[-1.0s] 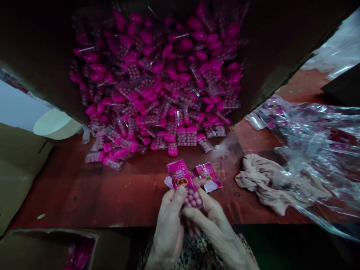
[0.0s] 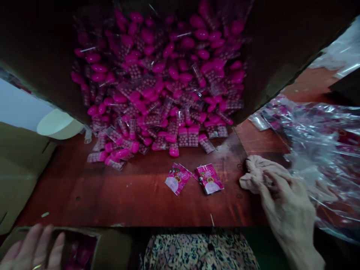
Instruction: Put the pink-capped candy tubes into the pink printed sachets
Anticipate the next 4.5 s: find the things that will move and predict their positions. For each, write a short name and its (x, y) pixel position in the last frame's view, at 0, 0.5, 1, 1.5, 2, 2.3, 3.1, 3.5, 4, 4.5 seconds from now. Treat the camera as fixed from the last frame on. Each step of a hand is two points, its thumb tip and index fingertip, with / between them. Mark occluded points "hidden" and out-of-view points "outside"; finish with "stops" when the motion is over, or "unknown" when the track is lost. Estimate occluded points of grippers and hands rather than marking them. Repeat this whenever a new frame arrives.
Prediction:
pink printed sachet: (175, 180) (175, 180) (175, 180) (174, 177) (172, 184) (170, 183) (173, 180) (182, 183) (181, 186) (170, 184)
beige cloth rag: (267, 175) (274, 175) (269, 178) (271, 187) stops
right hand: (256, 179)/(259, 169) (272, 187)/(265, 183) (282, 182)/(268, 182) (173, 184)/(170, 187) (176, 194)/(169, 189) (173, 195)/(179, 180) (189, 187)/(187, 186) (187, 187)/(185, 195) (190, 191)/(186, 205) (183, 192)/(175, 194)

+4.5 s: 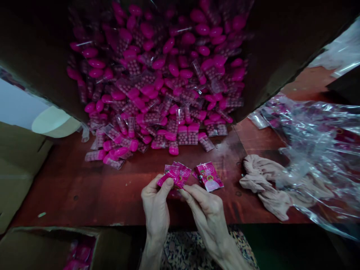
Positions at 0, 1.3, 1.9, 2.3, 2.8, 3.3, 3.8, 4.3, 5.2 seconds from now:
pink printed sachet: (170, 182) (167, 189) (155, 182) (157, 180) (156, 179) (152, 176) (156, 176) (161, 176) (165, 179)
pink-capped candy tube: (174, 148) (174, 148) (174, 148) (180, 153) (174, 153) (177, 161) (174, 185) (180, 191) (179, 197)
left hand: (174, 178)/(173, 179) (160, 178)/(156, 178) (151, 175)/(148, 177) (148, 172)/(145, 174) (148, 172)/(145, 174) (143, 169)/(142, 172) (148, 168)/(147, 171) (155, 167)/(153, 169) (160, 169)/(157, 168)
right hand: (184, 190)/(176, 193) (180, 185)/(178, 197) (172, 151)/(178, 148) (178, 155)/(183, 152) (175, 154)/(168, 148) (177, 156)/(173, 154) (173, 174)/(168, 179) (181, 173)/(173, 183) (176, 178)/(171, 177)

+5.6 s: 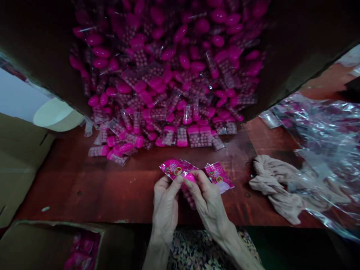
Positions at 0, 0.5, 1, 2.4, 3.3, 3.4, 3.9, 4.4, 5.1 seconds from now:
pink printed sachet: (174, 171) (175, 169) (167, 164) (163, 166) (164, 169) (163, 169) (164, 169) (168, 179) (134, 199)
pink-capped candy tube: (190, 189) (190, 192) (182, 185) (175, 186) (175, 189) (173, 190) (177, 188) (175, 190) (146, 204)
left hand: (182, 173)/(183, 171) (180, 181)/(179, 178) (171, 168)/(174, 172) (173, 170)/(180, 172) (161, 175)/(180, 176) (161, 175)/(177, 175) (163, 180)/(180, 176) (173, 183)/(183, 179) (133, 207)/(141, 198)
right hand: (187, 178)/(184, 178) (191, 184)/(194, 159) (182, 195)/(181, 194) (175, 195)/(171, 198) (174, 196)/(172, 205) (174, 196)/(173, 208) (176, 194)/(175, 205) (174, 198)/(174, 202) (172, 213)/(174, 209)

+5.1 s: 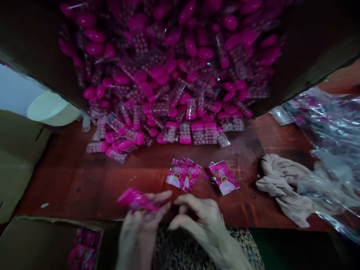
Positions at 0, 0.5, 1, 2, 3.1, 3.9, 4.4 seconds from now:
small stack of pink sachets: (184, 174) (184, 174) (184, 174) (184, 174) (184, 174) (191, 176) (204, 190)
beige cloth rag: (287, 187) (284, 178) (282, 172) (284, 174) (289, 176) (293, 177) (296, 177)
left hand: (133, 208)/(141, 198) (85, 232)/(99, 210) unknown

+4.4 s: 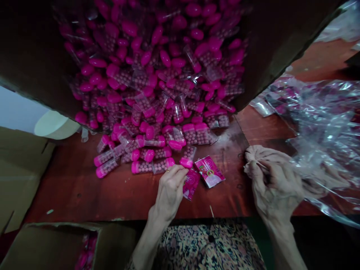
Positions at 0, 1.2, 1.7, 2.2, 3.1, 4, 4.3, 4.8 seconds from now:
pink printed sachet: hidden (185, 190) (185, 190) (183, 182) (178, 185) (162, 182) (149, 177) (148, 174)
pink-capped candy tube: (177, 140) (177, 140) (177, 140) (177, 140) (177, 140) (177, 140) (176, 142) (173, 184)
small stack of pink sachets: (188, 184) (183, 199) stops
beige cloth rag: (270, 164) (273, 165) (272, 177) stops
left hand: (185, 176)/(193, 172) (278, 189)/(276, 170) (215, 188)/(214, 177) (174, 188)/(178, 187) (178, 185)/(174, 183) (155, 175)/(157, 176) (139, 170)/(138, 169) (136, 168)/(138, 165)
right hand: (254, 163)/(254, 161) (276, 178)/(269, 170) (255, 183)/(263, 175) (188, 193)/(181, 191) (186, 191)/(185, 197) (179, 172)/(175, 172) (173, 148)/(174, 143) (164, 186)/(164, 186)

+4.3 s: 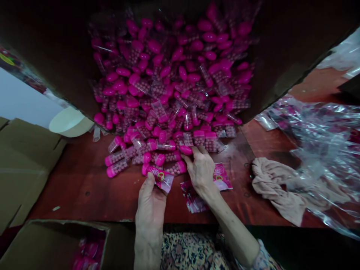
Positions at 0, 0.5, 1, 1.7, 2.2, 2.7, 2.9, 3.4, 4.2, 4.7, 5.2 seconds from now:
pink printed sachet: (161, 179) (160, 176) (163, 175) (169, 170) (168, 167) (174, 166) (175, 167) (177, 171) (183, 173) (184, 173) (190, 176)
pink-capped candy tube: (186, 148) (187, 186) (182, 191) (186, 186) (184, 185) (188, 185) (188, 185) (188, 187) (192, 188) (192, 186) (195, 185)
left hand: (153, 171)/(154, 170) (151, 169)/(154, 166) (154, 167)/(159, 166) (165, 168)/(166, 168) (175, 171)/(172, 168) (177, 171)/(184, 169) (178, 173)/(186, 173) (186, 181)/(194, 176) (184, 180)/(190, 181) (185, 177)/(193, 187) (191, 180)/(197, 188)
right hand: (185, 152)/(186, 148) (182, 187)/(180, 187) (181, 192)/(183, 201) (184, 187)/(183, 196) (184, 188)/(182, 189) (186, 188)/(182, 188) (186, 189)/(185, 192) (186, 193)/(179, 183) (190, 192)/(184, 195) (188, 190)/(188, 205) (186, 188)/(198, 210)

